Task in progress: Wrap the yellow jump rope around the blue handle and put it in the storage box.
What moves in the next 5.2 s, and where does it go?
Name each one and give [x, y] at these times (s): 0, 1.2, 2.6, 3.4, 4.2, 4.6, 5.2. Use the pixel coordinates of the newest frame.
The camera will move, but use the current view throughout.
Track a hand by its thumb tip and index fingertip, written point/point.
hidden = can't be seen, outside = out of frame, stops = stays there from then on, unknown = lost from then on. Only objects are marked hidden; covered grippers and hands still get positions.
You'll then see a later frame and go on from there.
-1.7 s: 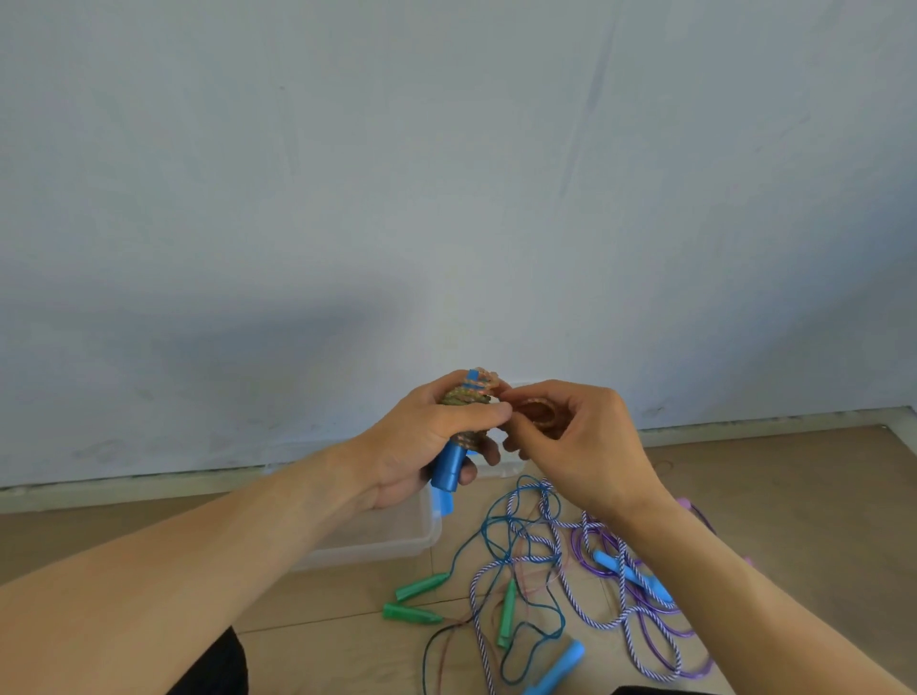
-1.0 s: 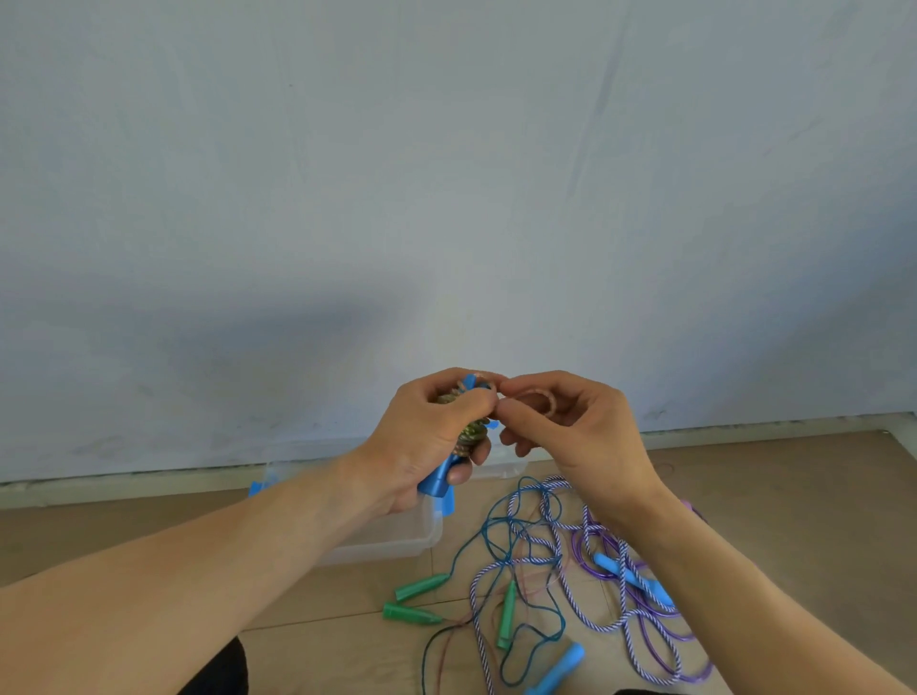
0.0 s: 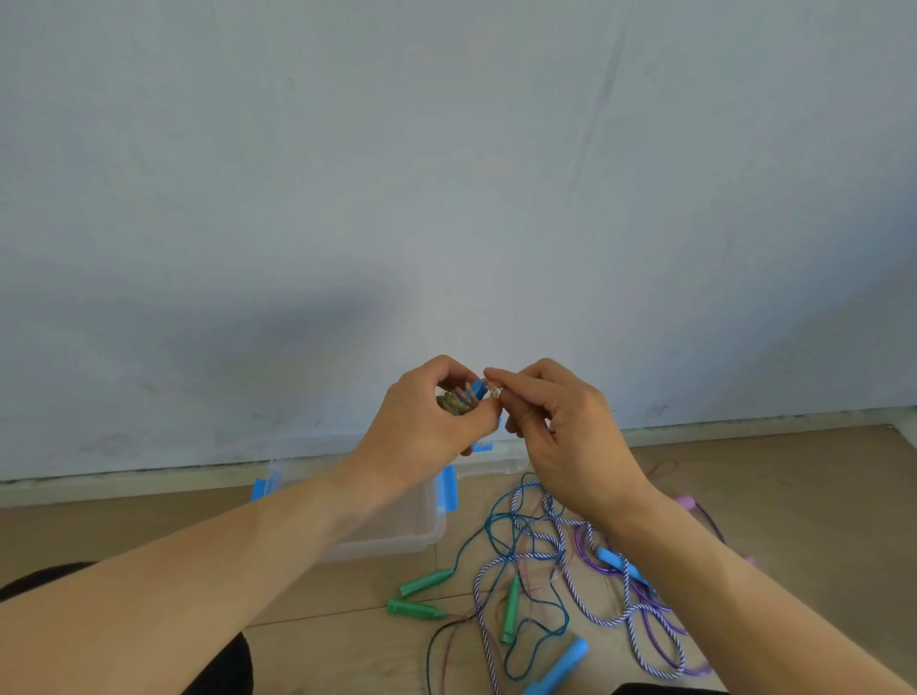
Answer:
yellow jump rope with blue handles: [461, 401] [480, 392] [476, 438] [443, 463] [450, 485] [421, 501] [338, 471]
left hand: [497, 398]/[481, 391] [501, 394]/[501, 386] [505, 458]/[506, 404] [499, 409]/[498, 435] [499, 457]/[495, 474] [471, 452]/[467, 475] [298, 506]/[281, 506]
right hand: [508, 393]/[486, 366] [498, 403]/[507, 395] [499, 419]/[497, 423] [503, 397]/[499, 405] [527, 401]/[513, 412] [498, 414]/[484, 425] [373, 432]/[366, 435]

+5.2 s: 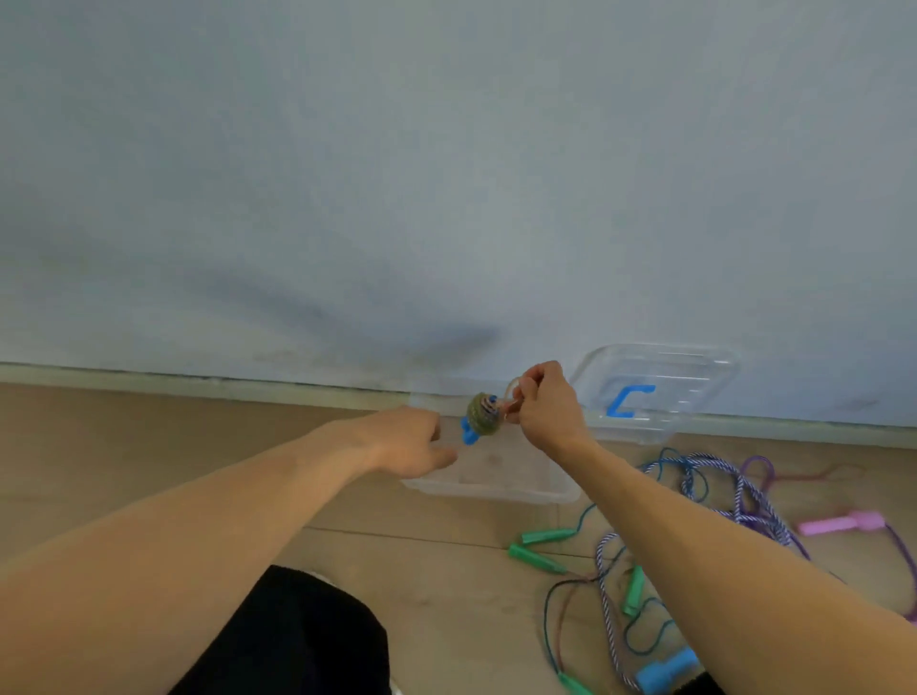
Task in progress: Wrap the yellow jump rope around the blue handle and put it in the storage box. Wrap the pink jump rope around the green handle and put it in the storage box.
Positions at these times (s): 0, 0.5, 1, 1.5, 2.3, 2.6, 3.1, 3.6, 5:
yellow jump rope with blue handles: [483, 416] [450, 467] [453, 457] [456, 448] stops
pink jump rope with green handles: [623, 585] [623, 585] [623, 585] [623, 585] [623, 585] [600, 580] [563, 571] [574, 603] [743, 450]
teal jump rope with green handles: [630, 559] [630, 559] [630, 559] [630, 559] [630, 559] [630, 559] [653, 543] [652, 551] [644, 526]
left hand: [459, 449]/[439, 444] [435, 423]/[413, 442] [578, 418]/[559, 432] [681, 560]/[660, 573] [532, 574]/[529, 528] [533, 602]/[531, 595] [513, 523]/[503, 557] [555, 625]/[529, 646] [645, 475]/[629, 492]
right hand: [530, 384]/[524, 387] [474, 430]/[466, 431] [572, 434]/[563, 432] [777, 664]/[762, 656] [679, 627]/[683, 619] [626, 630]/[621, 622] outside/[585, 685] outside outside

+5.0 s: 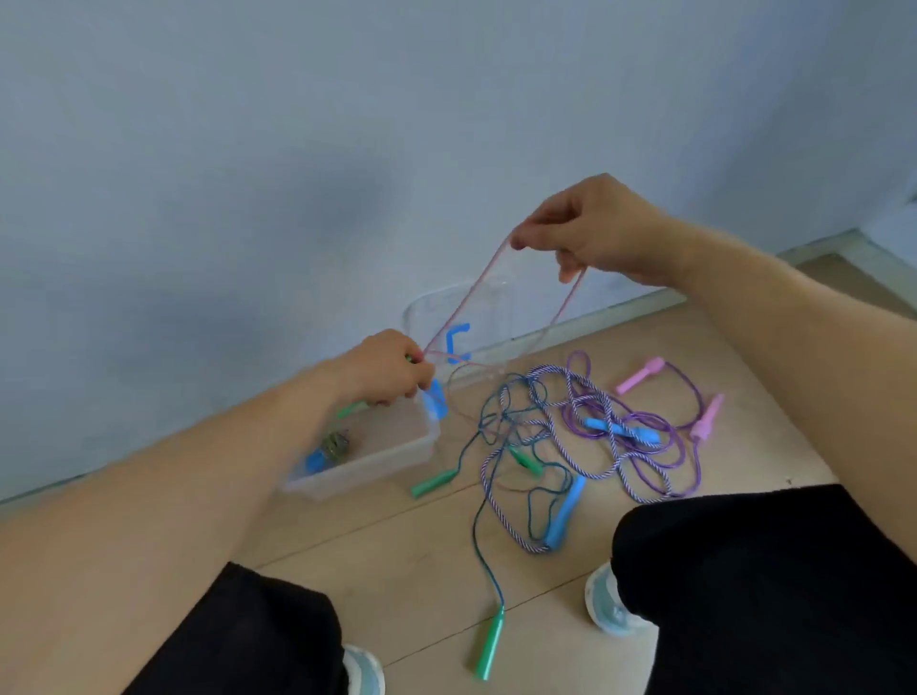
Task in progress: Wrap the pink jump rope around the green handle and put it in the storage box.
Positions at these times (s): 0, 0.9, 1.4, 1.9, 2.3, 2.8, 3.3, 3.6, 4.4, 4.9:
pink jump rope with green handles: [466, 322] [418, 429] [428, 425] [475, 278] [470, 287] [504, 265] [456, 299] [459, 356] stops
left hand: [427, 374]/[421, 391] [439, 358]/[431, 374] [466, 363]/[454, 371] [457, 252]/[460, 262] [486, 265]/[490, 278] [396, 288]/[417, 294] [433, 293]/[435, 294] [473, 308]/[485, 323] [469, 337]/[472, 362] [472, 342]/[470, 370]
right hand: [524, 242]/[518, 248] [509, 477]/[508, 478] [484, 478]/[491, 490] [531, 269]/[544, 281] [498, 299]/[517, 319] [648, 265]/[673, 239] [512, 256]/[512, 284] [497, 333]/[490, 337] [472, 288]/[476, 307] [483, 317]/[478, 308]

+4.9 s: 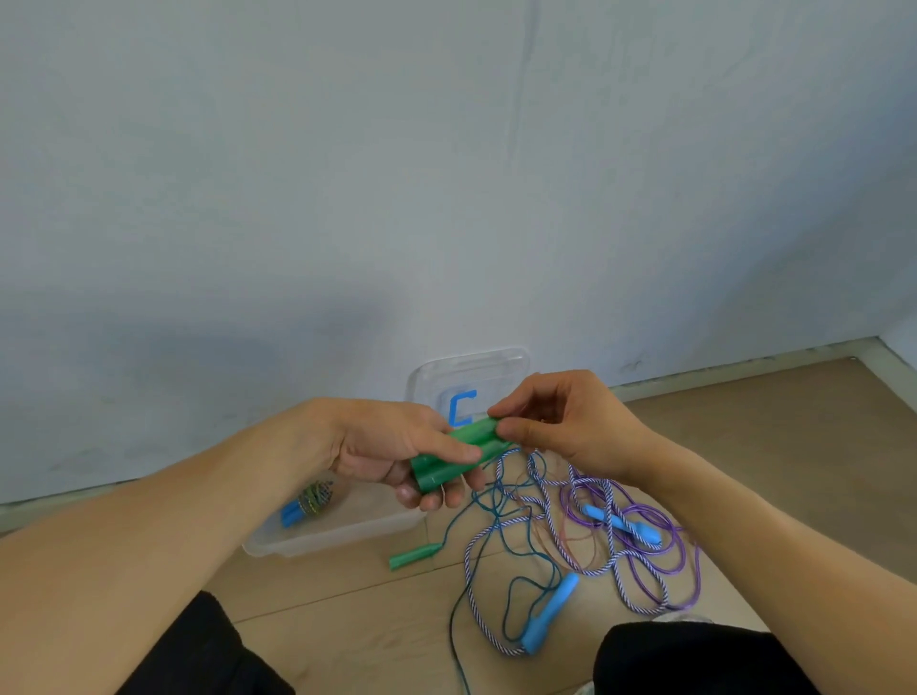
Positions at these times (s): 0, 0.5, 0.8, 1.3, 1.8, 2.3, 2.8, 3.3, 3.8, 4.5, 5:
pink jump rope with green handles: [463, 451] [478, 422] [503, 405] [505, 352] [507, 358] [476, 374] [496, 484] [527, 403] [462, 359] [507, 443] [478, 350]
left hand: [485, 459]/[477, 488] [500, 437]/[475, 456] [521, 421]/[497, 445] [529, 364]/[492, 392] [541, 370]/[504, 396] [480, 408]/[459, 422] [495, 506]/[452, 502] [570, 440]/[510, 454] [493, 371]/[439, 398] [499, 498]/[469, 465] [506, 410]/[460, 394]
right hand: [500, 428]/[495, 417] [519, 408]/[501, 387] [553, 396]/[528, 346] [586, 338]/[574, 350] [546, 327]/[523, 328] [486, 404]/[485, 430] [478, 486]/[502, 468] [531, 394]/[533, 401] [504, 400]/[509, 422] [505, 398]/[520, 414] [510, 341]/[500, 371]

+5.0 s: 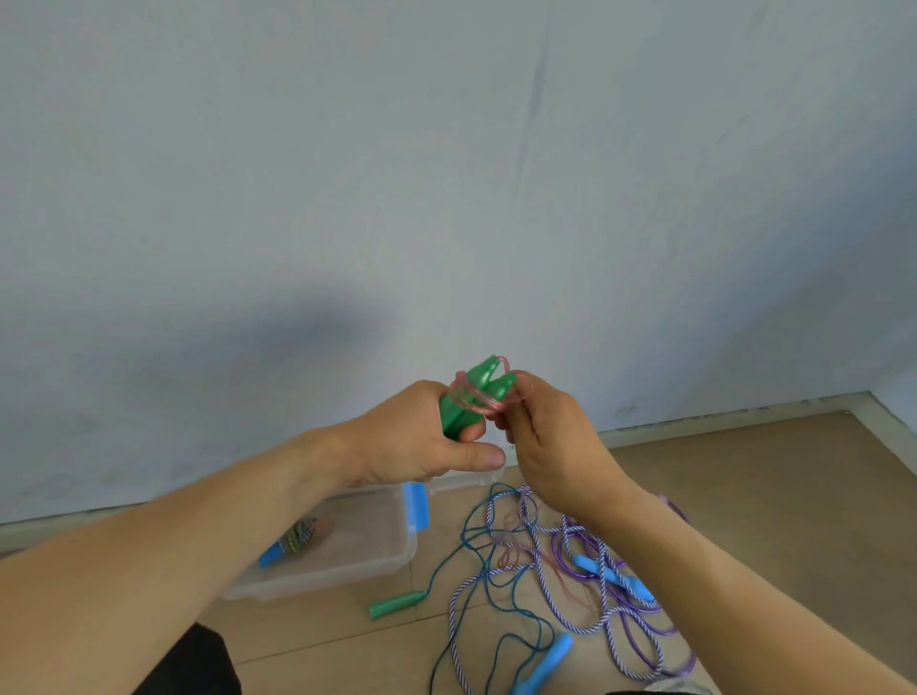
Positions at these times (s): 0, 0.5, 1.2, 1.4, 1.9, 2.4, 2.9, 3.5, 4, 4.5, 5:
pink jump rope with green handles: [474, 394] [443, 357] [494, 489] [496, 508] [523, 427] [461, 379] [454, 377] [466, 479] [496, 515] [471, 392] [469, 395]
left hand: [499, 458]/[453, 439] [474, 418]/[439, 404] [473, 508]/[460, 489] [501, 544]/[477, 514] [536, 430]/[513, 475] [471, 343]/[487, 379] [451, 346]/[462, 381] [476, 441]/[459, 496] [532, 476]/[502, 557] [471, 363]/[513, 418] [464, 373]/[487, 404]
right hand: [506, 386]/[495, 417] [501, 390]/[488, 420] [492, 461]/[515, 505] [481, 477]/[510, 504] [510, 437]/[508, 442] [519, 395]/[503, 409] [512, 378]/[512, 420] [476, 457]/[474, 462] [499, 429]/[503, 456] [496, 402]/[502, 422] [493, 412]/[491, 427]

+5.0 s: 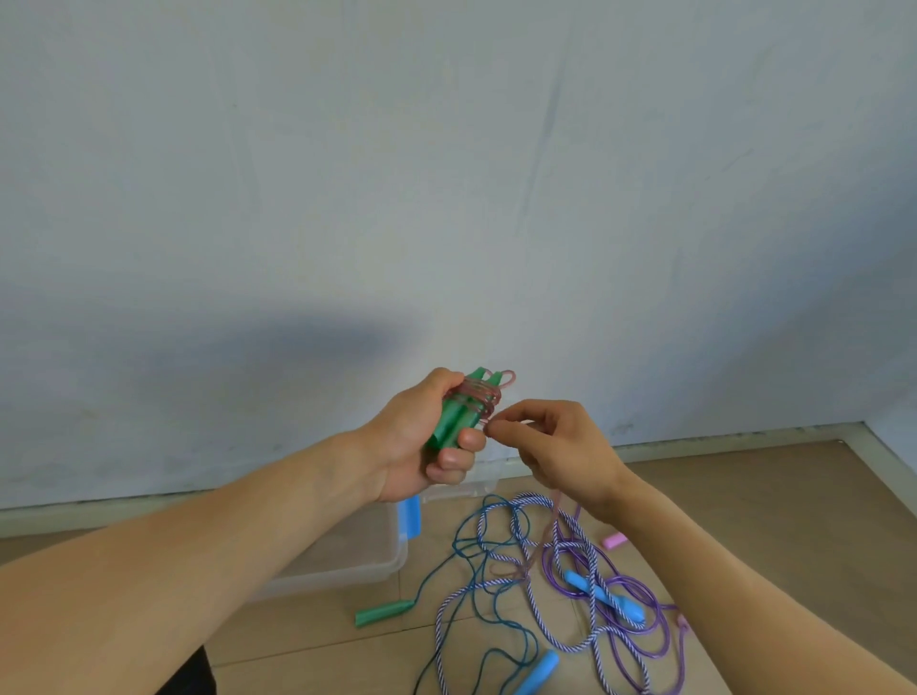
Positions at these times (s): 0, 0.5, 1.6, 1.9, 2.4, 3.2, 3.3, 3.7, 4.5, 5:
pink jump rope with green handles: [470, 404] [474, 421] [456, 457] [497, 559] [485, 421] [465, 516] [483, 553] [499, 550] [504, 439] [493, 425]
left hand: [467, 381]/[488, 414] [495, 444]/[497, 451] [434, 480]/[416, 482] [461, 557]/[450, 541] [503, 449]/[487, 433] [458, 549]/[455, 517] [474, 592]/[474, 564] [487, 587]/[500, 551] [513, 475]/[516, 421] [504, 457]/[504, 401]
right hand: [494, 422]/[491, 437] [490, 409]/[497, 436] [492, 469]/[496, 476] [493, 466]/[493, 470] [507, 424]/[507, 456] [465, 494]/[474, 501] [470, 520]/[483, 507] [489, 514]/[510, 493] [487, 464]/[493, 477] [492, 449]/[484, 458]

